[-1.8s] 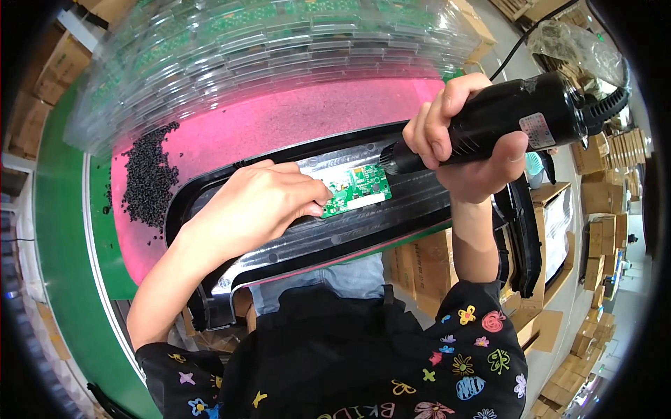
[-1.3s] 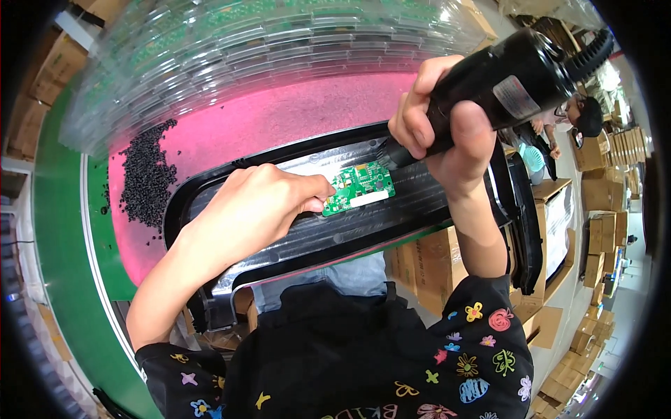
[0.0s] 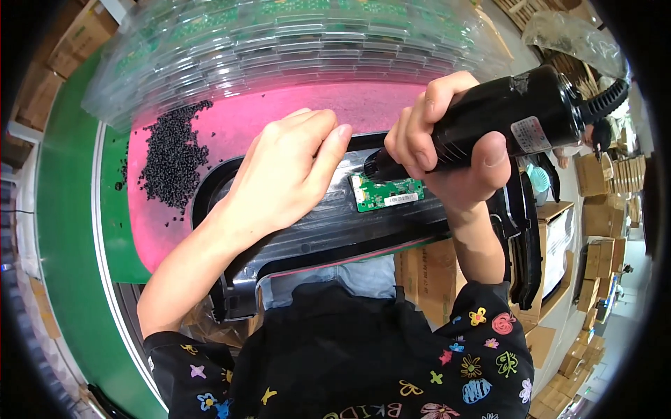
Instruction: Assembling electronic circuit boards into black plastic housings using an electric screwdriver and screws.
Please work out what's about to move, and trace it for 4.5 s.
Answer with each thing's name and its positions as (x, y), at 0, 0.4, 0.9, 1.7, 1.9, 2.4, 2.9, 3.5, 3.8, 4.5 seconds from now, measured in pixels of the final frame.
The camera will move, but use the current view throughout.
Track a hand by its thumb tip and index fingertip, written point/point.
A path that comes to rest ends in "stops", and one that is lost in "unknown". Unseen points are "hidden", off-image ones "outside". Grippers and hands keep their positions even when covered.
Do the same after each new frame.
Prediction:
black electric screwdriver: (477, 126) (451, 86) (518, 182) (491, 176) (489, 185) (499, 197) (536, 214) (529, 168) (527, 161) (509, 135)
left hand: (348, 133)/(318, 144) (343, 161)/(341, 153) (362, 189)/(360, 175) (353, 153)/(330, 162) (355, 153)/(339, 157) (348, 195)/(350, 176) (368, 198)/(368, 181) (352, 183)/(350, 175) (349, 183)/(348, 174) (299, 134)/(298, 123)
right hand: (509, 144)/(422, 105) (429, 115)/(376, 101) (623, 266)/(577, 155) (544, 237)/(448, 159) (508, 260)/(428, 175) (551, 284)/(466, 161) (585, 322)/(565, 199) (561, 185)/(498, 140) (548, 188)/(485, 135) (539, 174)/(479, 142)

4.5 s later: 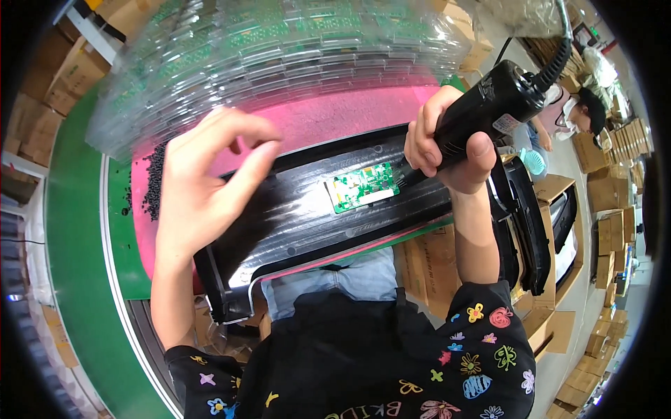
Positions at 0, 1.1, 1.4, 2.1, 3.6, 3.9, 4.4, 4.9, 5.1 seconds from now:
black electric screwdriver: (472, 117) (400, 88) stops
black plastic housing: (351, 204) (341, 191) (362, 187) (342, 192) (61, 327) (60, 335) stops
green circuit board: (363, 188) (358, 179) (361, 194) (360, 185) (63, 325) (60, 337) stops
black plastic housing: (529, 225) (529, 225) (529, 225) (529, 225) (529, 225) (527, 225) (523, 222) (536, 216) (462, 191)
left hand: (267, 148)/(264, 139) (207, 254)/(198, 277) (214, 263)/(215, 280) (215, 258)/(213, 277) (97, 319)/(95, 302) (91, 277)/(95, 259) (261, 166)/(266, 147) (274, 164)/(254, 141) (281, 160)/(273, 136)

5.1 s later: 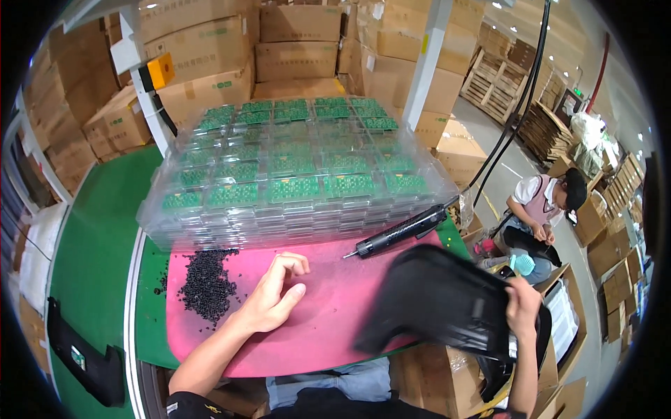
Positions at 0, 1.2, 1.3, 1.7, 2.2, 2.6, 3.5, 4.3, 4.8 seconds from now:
black electric screwdriver: (401, 233) (401, 233) (401, 233) (401, 233) (401, 233) (401, 233) (407, 229) (419, 255) (446, 282)
black plastic housing: (451, 306) (350, 321) stops
green circuit board: hidden (364, 112) (350, 156) (353, 257) (357, 307) stops
left hand: (303, 290)/(299, 272) (264, 297)/(263, 280) (279, 290)/(273, 254) (324, 294)/(317, 247) (333, 327)/(329, 297) (334, 330)/(330, 298) (221, 304)/(224, 282) (318, 294)/(320, 284) (334, 298)/(340, 291)
right hand: (507, 290)/(508, 286) (364, 130)/(375, 82) (349, 177)/(364, 108) (368, 277)/(379, 211) (385, 317)/(378, 287) (385, 317)/(378, 288) (441, 220)/(445, 200) (468, 217)/(426, 207) (529, 265)/(478, 240)

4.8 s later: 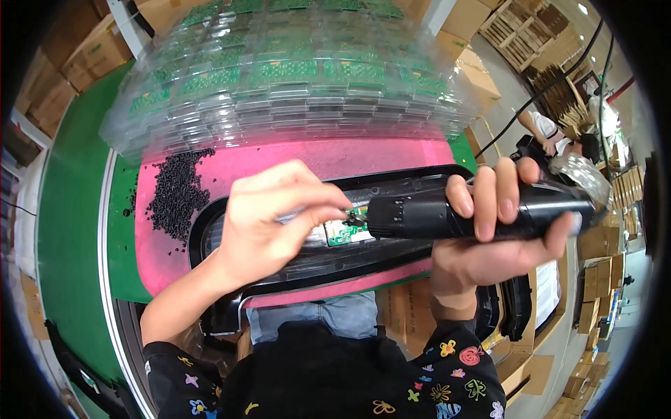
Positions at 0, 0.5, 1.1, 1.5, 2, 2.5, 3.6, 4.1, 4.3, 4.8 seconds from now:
black electric screwdriver: (477, 213) (467, 225) (468, 171) (459, 164) (434, 149) (430, 218) (374, 163) (367, 166) (396, 198) (408, 219)
left hand: (331, 212)/(341, 202) (335, 222)/(342, 211) (323, 219)/(330, 207) (317, 231)/(332, 224) (303, 232)/(331, 221) (344, 236)/(350, 208) (305, 211)/(321, 185) (318, 216)/(327, 186) (329, 228)/(342, 190) (336, 232)/(338, 224)
right hand: (580, 222)/(535, 168) (574, 275)/(534, 212) (507, 176)/(454, 152) (481, 160)/(438, 147) (435, 157)/(413, 143) (564, 260)/(515, 202) (382, 173)/(365, 153) (413, 173)/(371, 153) (534, 208)/(458, 163) (538, 256)/(477, 197)

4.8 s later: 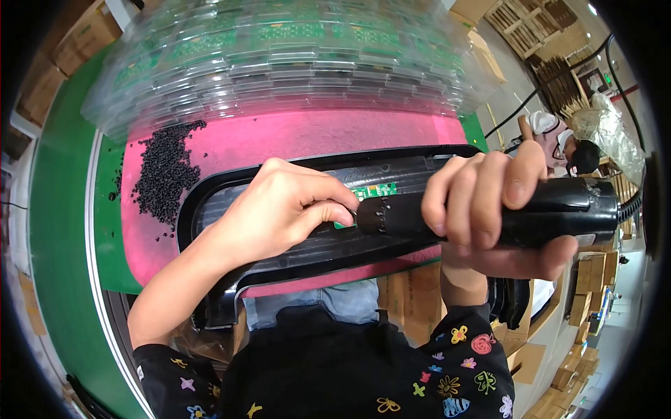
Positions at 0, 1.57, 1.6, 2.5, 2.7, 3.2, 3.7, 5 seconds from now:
black electric screwdriver: (488, 213) (511, 234) (511, 234) (505, 242) (514, 223) (504, 177) (489, 164) (412, 115)
black plastic housing: (346, 235) (346, 235) (346, 235) (346, 235) (346, 235) (346, 235) (346, 235) (41, 203)
left hand: (345, 213)/(347, 203) (350, 217)/(355, 205) (350, 216)/(356, 205) (349, 234)/(347, 218) (358, 255)/(363, 199) (323, 210)/(313, 183) (187, 178)/(165, 174) (75, 342)/(68, 315)
right hand: (579, 256)/(522, 184) (609, 279)/(577, 214) (607, 282)/(575, 216) (590, 308)/(572, 228) (580, 279)/(546, 202) (519, 188)/(484, 150) (506, 179)/(457, 147) (458, 267)/(484, 249)

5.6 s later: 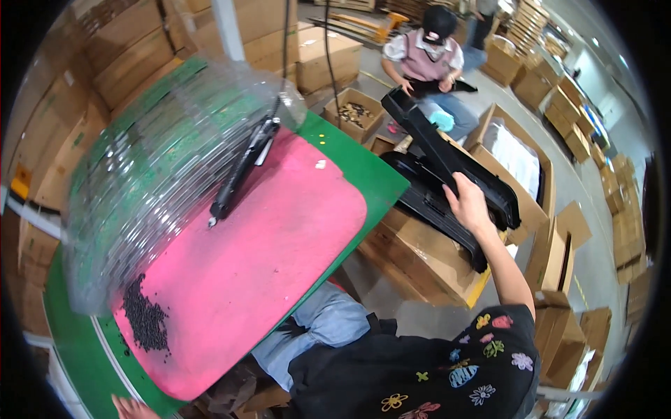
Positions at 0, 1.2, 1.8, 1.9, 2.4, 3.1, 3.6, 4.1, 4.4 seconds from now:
black electric screwdriver: (244, 170) (244, 170) (244, 170) (244, 170) (244, 170) (244, 170) (244, 170) (245, 168) (196, 174)
black plastic housing: (440, 157) (276, 277) stops
green circuit board: hidden (165, 85) (133, 212) (156, 221) (251, 264) stops
left hand: (117, 411)/(115, 397) (201, 288)/(191, 286) (172, 275)/(138, 238) (181, 272)/(147, 232) (246, 298)/(225, 271) (251, 299)/(232, 273) (214, 293)/(195, 269) (154, 317)/(148, 307) (147, 302)/(144, 302)
right hand: (445, 191)/(451, 183) (184, 90)/(159, 82) (145, 233)/(118, 155) (165, 257)/(132, 168) (284, 257)/(257, 227) (294, 259)/(266, 234) (287, 246)/(257, 205) (264, 139)/(264, 114) (203, 159)/(210, 110)

